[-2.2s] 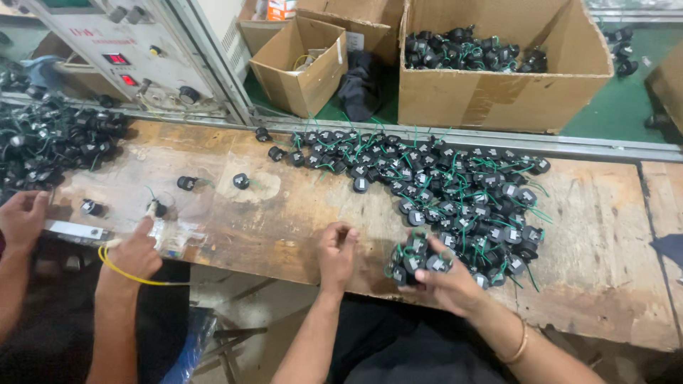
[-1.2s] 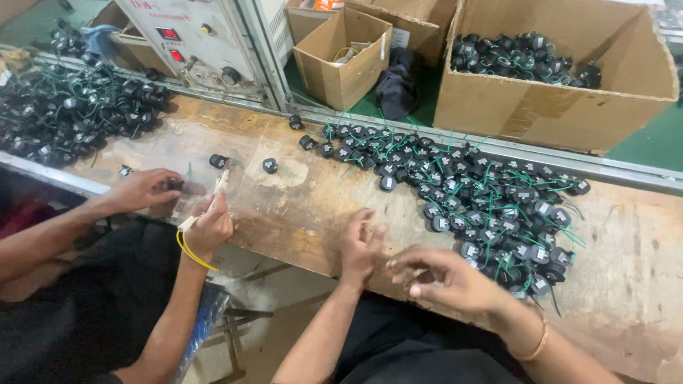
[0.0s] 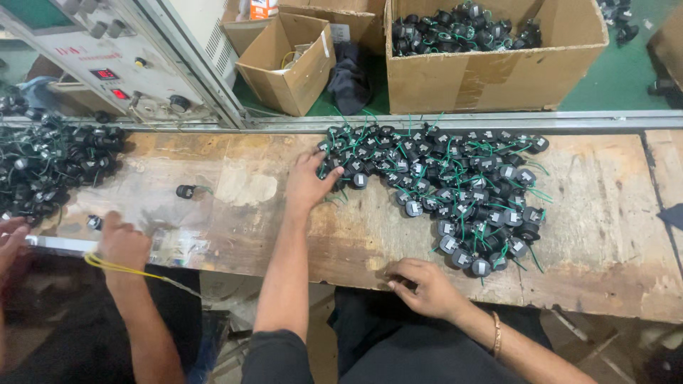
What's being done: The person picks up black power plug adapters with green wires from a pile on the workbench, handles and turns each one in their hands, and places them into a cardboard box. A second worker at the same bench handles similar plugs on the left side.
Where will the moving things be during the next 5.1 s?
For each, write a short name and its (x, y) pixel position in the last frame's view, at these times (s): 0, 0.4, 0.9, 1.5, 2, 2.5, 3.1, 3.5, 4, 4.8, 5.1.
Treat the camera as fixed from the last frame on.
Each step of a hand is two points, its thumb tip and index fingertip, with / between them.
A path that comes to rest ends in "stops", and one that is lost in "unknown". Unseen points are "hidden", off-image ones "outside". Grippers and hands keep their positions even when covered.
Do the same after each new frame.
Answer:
bunch of black plugs with green wires: hidden hidden hidden hidden hidden hidden (410, 266) (413, 279) (410, 282) (421, 263) (420, 269)
black plug with green wire: hidden hidden (386, 240) (410, 274) (407, 276) (415, 279) hidden hidden hidden hidden hidden
black plug with green wire: hidden hidden (350, 213) (350, 213) (350, 213) (353, 212) (401, 266) hidden hidden hidden hidden
black plug with green wire: hidden hidden (359, 225) (359, 225) (359, 225) (359, 225) (359, 225) (359, 225) (359, 225) (359, 228) (325, 230)
left hand: (346, 168)/(326, 149) (395, 208)/(378, 193) (377, 264)/(385, 252) (402, 259)/(406, 254) (405, 282)/(399, 270) (350, 217)/(355, 204) (388, 260)/(387, 252) (401, 264)/(406, 261) (403, 286)/(396, 273) (363, 242)/(363, 227) (332, 227)/(323, 223)
right hand: (392, 284)/(386, 274) (394, 286)/(390, 279) (404, 283)/(401, 277) (404, 289)/(399, 262) (403, 290)/(403, 273) (400, 288)/(401, 270) (403, 283)/(405, 245) (401, 295)/(402, 266) (396, 296)/(399, 277) (407, 278)/(408, 253) (406, 273)/(403, 268)

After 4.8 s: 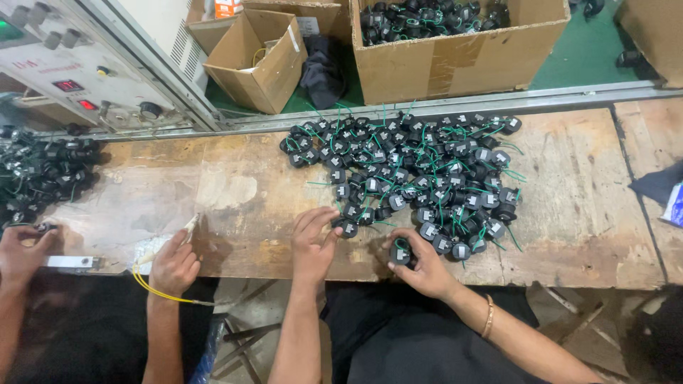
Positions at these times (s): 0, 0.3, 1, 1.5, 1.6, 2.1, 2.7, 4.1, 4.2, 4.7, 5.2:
bunch of black plugs with green wires: (402, 252) (402, 257) (399, 259) (409, 258) (409, 258) (401, 265) (395, 267) (414, 246) (414, 247) (411, 250) (409, 252)
black plug with green wire: (337, 222) (306, 226) hidden hidden hidden hidden hidden hidden hidden hidden hidden
black plug with green wire: (366, 217) (366, 217) (366, 217) (366, 217) (366, 217) (366, 217) (366, 217) (370, 241) hidden hidden hidden
left hand: (344, 236)/(342, 220) (314, 223)/(305, 220) (379, 261)/(386, 255) (359, 248)/(365, 238) (346, 250)/(360, 235) (375, 251)/(381, 244) (375, 254)/(377, 248) (361, 241)/(375, 230) (364, 249)/(376, 240) (391, 256)/(387, 251) (385, 254)/(379, 249)
right hand: (390, 267)/(389, 243) (389, 262)/(385, 258) (387, 275)/(386, 254) (385, 275)/(400, 260) (385, 276)/(401, 262) (391, 281)/(388, 248) (384, 277)/(380, 252) (418, 254)/(406, 234) (418, 255)/(405, 235) (410, 260)/(399, 237) (405, 263)/(400, 241)

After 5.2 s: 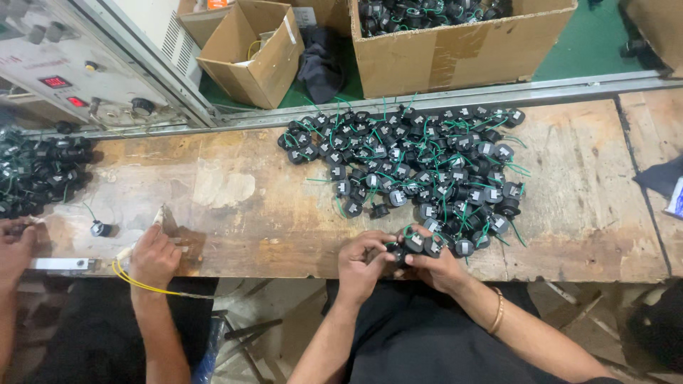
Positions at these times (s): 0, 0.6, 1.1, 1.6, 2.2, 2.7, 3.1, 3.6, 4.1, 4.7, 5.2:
left hand: (388, 251)/(382, 247) (329, 207)/(332, 198) (381, 234)/(380, 230) (393, 257)/(377, 252) (344, 192)/(344, 184) (387, 234)/(391, 227) (395, 248)/(380, 249) (357, 207)/(345, 191) (400, 237)/(399, 224) (389, 252)/(394, 245) (400, 245)/(409, 235)
right hand: (408, 260)/(402, 238) (414, 255)/(401, 231) (411, 259)/(405, 228) (399, 272)/(400, 241) (409, 258)/(394, 221) (405, 257)/(393, 221) (394, 267)/(393, 226) (406, 263)/(396, 217) (411, 256)/(397, 217) (408, 258)/(398, 218) (415, 255)/(399, 214)

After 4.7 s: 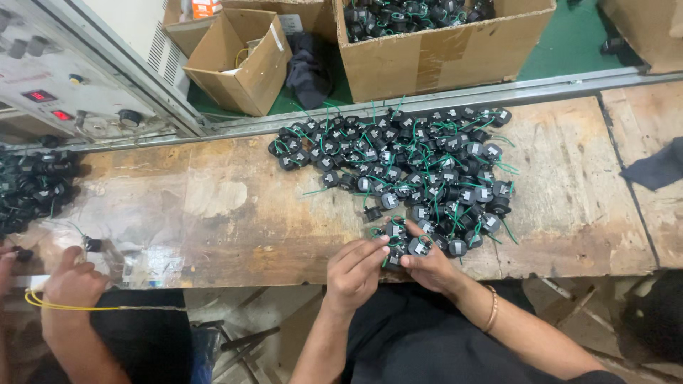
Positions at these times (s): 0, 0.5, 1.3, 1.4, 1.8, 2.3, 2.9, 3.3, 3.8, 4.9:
bunch of black plugs with green wires: (401, 244) (406, 240) (408, 240) (404, 244) (411, 101) hidden hidden hidden hidden hidden
black plug with green wire: hidden hidden hidden (337, 225) (343, 216) (343, 215) (344, 218) (395, 253) (398, 257) hidden
left hand: (382, 255)/(387, 248) (394, 248)/(401, 238) (387, 237)/(373, 239) (351, 210)/(344, 215) (360, 208)/(348, 206) (362, 205)/(350, 199) (349, 210)/(349, 202) (390, 241)/(395, 235) (388, 234)/(379, 227) (385, 243)/(385, 235)
right hand: (402, 260)/(391, 220) (408, 257)/(391, 217) (417, 261)/(406, 217) (415, 264)/(401, 217) (416, 111)/(418, 63) outside (390, 257)/(385, 226) (394, 266)/(385, 243) (392, 271)/(391, 250) (396, 264)/(391, 238)

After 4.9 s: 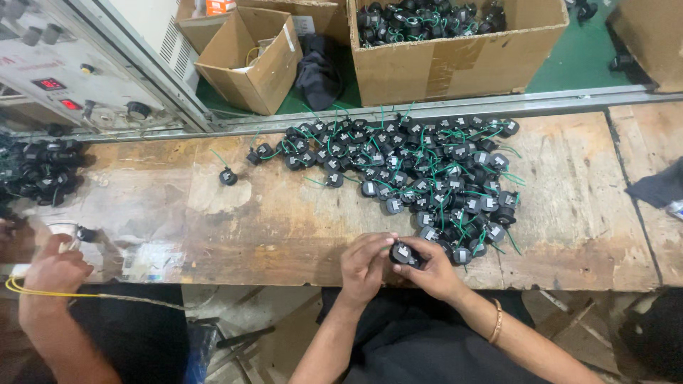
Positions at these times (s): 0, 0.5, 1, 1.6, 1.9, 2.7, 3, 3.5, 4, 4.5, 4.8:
bunch of black plugs with green wires: (406, 255) (403, 262) (408, 257) (405, 258) (406, 260) (408, 256) (406, 254) (416, 264) (417, 257) (406, 265) (413, 249)
left hand: (389, 248)/(390, 240) (387, 241)/(374, 237) (330, 186)/(313, 175) (393, 238)/(390, 228) (400, 256)/(403, 251) (398, 257)/(399, 248) (405, 242)/(396, 235) (349, 174)/(350, 167) (399, 241)/(402, 234) (388, 242)/(376, 234) (337, 193)/(344, 179)
right hand: (398, 269)/(395, 243) (397, 272)/(399, 249) (395, 264)/(391, 249) (390, 274)/(390, 241) (392, 274)/(392, 248) (393, 270)/(393, 250) (393, 268)/(395, 246) (391, 279)/(406, 263) (397, 268)/(399, 243) (390, 274)/(391, 252) (412, 255)/(399, 239)

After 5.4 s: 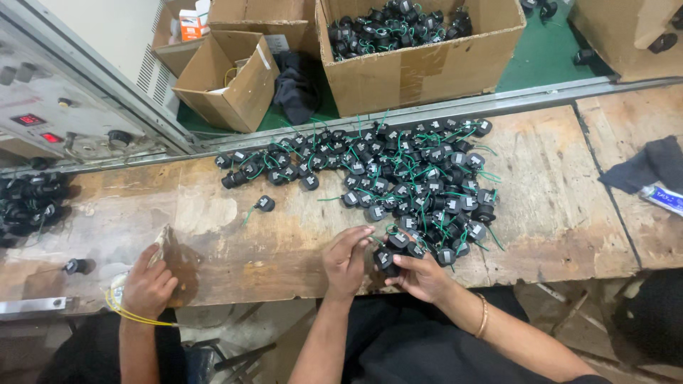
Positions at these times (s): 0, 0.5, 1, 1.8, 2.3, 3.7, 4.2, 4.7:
left hand: (366, 239)/(367, 232) (375, 246)/(364, 244) (329, 214)/(327, 211) (382, 245)/(377, 240) (370, 258)/(371, 249) (371, 238)/(371, 228) (382, 255)/(371, 253) (364, 199)/(359, 189)

